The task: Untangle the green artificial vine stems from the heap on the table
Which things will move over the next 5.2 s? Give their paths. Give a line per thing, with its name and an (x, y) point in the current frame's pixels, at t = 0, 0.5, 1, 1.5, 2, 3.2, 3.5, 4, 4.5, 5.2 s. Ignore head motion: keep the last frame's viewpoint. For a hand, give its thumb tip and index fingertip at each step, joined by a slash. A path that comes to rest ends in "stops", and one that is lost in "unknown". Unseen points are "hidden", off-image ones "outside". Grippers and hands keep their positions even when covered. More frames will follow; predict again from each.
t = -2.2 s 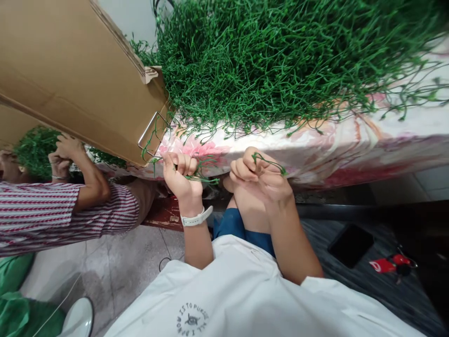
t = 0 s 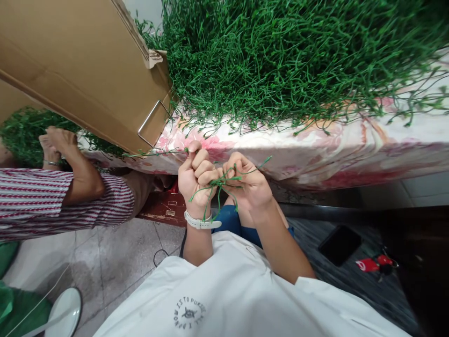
tangled green vine stems: (209, 180) (169, 168) (182, 167) (199, 166) (212, 164) (186, 151) (179, 144) (210, 159) (219, 164) (213, 157)
branched green vine sprig: hidden hidden hidden hidden hidden (252, 190) (263, 190) (258, 150) (271, 166) (268, 171)
left hand: (191, 145)/(193, 155) (142, 148)/(165, 155) (164, 146)/(173, 146) (178, 143)/(187, 146) (195, 141)/(206, 144) (182, 139)/(191, 137) (176, 131)/(183, 117) (209, 134)/(220, 139) (251, 148)/(247, 158) (228, 152)/(217, 159)
right hand: (233, 164)/(236, 175) (251, 156)/(244, 163) unknown

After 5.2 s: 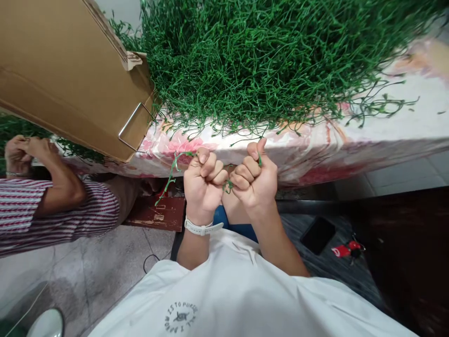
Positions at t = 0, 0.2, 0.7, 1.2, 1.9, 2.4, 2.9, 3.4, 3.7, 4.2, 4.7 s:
tangled green vine stems: (193, 161) (126, 167) (178, 172) (57, 131) hidden hidden hidden hidden hidden hidden hidden
branched green vine sprig: (246, 171) (298, 159) (234, 159) (290, 170) (263, 162) (245, 171) (235, 170) (232, 181) (231, 180) hidden hidden
left hand: (207, 155)/(196, 163) (134, 142)/(128, 162) (201, 150)/(190, 166) (97, 111)/(91, 94) (183, 128)/(191, 100) (247, 159)/(246, 170) (228, 153)/(231, 163) (188, 186)/(187, 193) (204, 204)/(200, 201) (210, 195)/(211, 203) outside
right hand: (256, 135)/(256, 161) (305, 129)/(296, 158) (258, 123)/(243, 152) (306, 155)/(291, 177) (269, 156)/(259, 177) (254, 173)/(252, 197) (237, 176)/(241, 200) (234, 183)/(237, 200) (232, 181)/(233, 197) unknown

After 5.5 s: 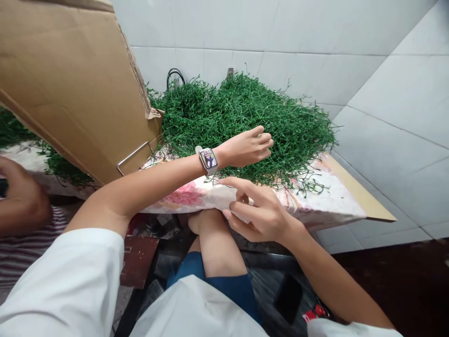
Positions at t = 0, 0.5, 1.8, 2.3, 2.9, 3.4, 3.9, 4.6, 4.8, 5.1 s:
long green vine stem: hidden hidden (188, 74) (191, 44) (239, 59) (278, 100) (318, 129) (248, 187) (247, 192) (251, 192)
loose cluster of green vine stems: hidden hidden hidden hidden hidden hidden hidden (173, 163) (178, 167) (187, 167)
left hand: (261, 152)/(260, 152) (266, 195)/(271, 204) (191, 63)/(189, 65) outside/(189, 14) (254, 40)/(238, 48) (234, 120)/(238, 80) (222, 113)/(224, 88) (174, 171)/(178, 155) (179, 181)/(187, 157) (209, 192)/(215, 169)
right hand: (226, 209)/(236, 216) (189, 221)/(192, 183) (185, 247)/(180, 251) (185, 247)/(180, 253) (230, 150)/(228, 149) (265, 84)/(257, 93) (334, 113)/(318, 120) (238, 183)/(242, 175) (238, 185)/(241, 183) (242, 182)/(246, 185)

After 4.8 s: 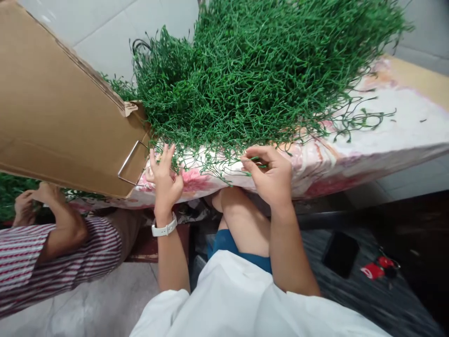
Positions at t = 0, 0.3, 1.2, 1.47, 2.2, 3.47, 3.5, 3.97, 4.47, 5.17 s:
long green vine stem: (255, 163) (259, 162) (295, 172) (312, 148) (253, 174) (249, 164) (249, 164) (266, 177) hidden hidden
loose cluster of green vine stems: (172, 159) (170, 161) (172, 161) (165, 160) (179, 180) (179, 174) (179, 175) (170, 187) (159, 185) (161, 182)
left hand: (180, 173)/(176, 146) (208, 178)/(202, 152) (199, 158)/(206, 160) (200, 148)/(204, 142) (243, 159)/(243, 168) (231, 159)/(229, 158) (234, 161)/(232, 160) (238, 183)/(233, 165) (196, 152)/(202, 155) (203, 148)/(207, 155)
right hand: (242, 158)/(246, 154) (245, 154)/(252, 155) (282, 164)/(284, 180) (317, 145)/(313, 150) (245, 176)/(251, 179) (249, 173)/(247, 171) (248, 172)/(247, 171) (254, 182)/(259, 180) (230, 81)/(234, 67) (227, 135)/(231, 143)

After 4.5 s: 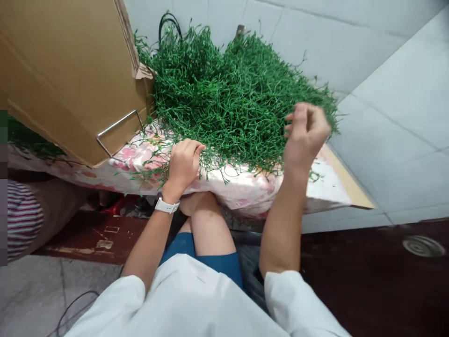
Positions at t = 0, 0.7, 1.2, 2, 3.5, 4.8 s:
left hand: (204, 144)/(203, 150) (214, 144)/(210, 152) (205, 136)/(200, 149) (195, 137)/(195, 147) (195, 138)/(195, 151) (195, 134)/(196, 134)
right hand: (281, 102)/(278, 94) (240, 142)/(236, 150) (282, 113)/(294, 93) (316, 133)/(308, 148) (206, 154)/(214, 161) (237, 163)/(242, 161)

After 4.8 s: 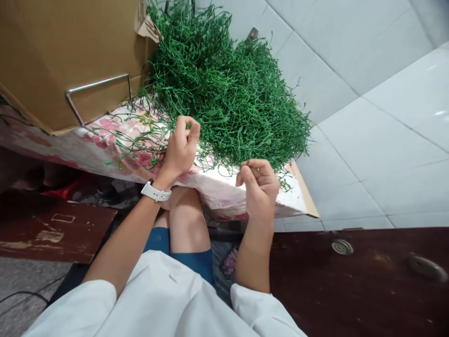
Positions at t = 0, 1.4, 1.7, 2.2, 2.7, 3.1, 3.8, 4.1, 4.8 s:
loose cluster of green vine stems: (144, 142) (139, 134) (155, 128) (152, 128) (154, 133) (150, 137) (152, 133) stops
left hand: (202, 125)/(199, 126) (186, 116)/(186, 126) (217, 125)/(208, 131) (212, 126)/(206, 134) (215, 133)/(216, 136) (219, 134)/(213, 143) (223, 139)/(215, 145) (225, 146)/(217, 148) (199, 116)/(207, 139)
right hand: (242, 166)/(244, 165) (182, 208)/(174, 205) (245, 174)/(237, 176) (249, 157)/(255, 162) (224, 145)/(226, 147) (215, 149)/(220, 148) (234, 136)/(230, 131) (243, 123)/(239, 131) (243, 118)/(242, 121)

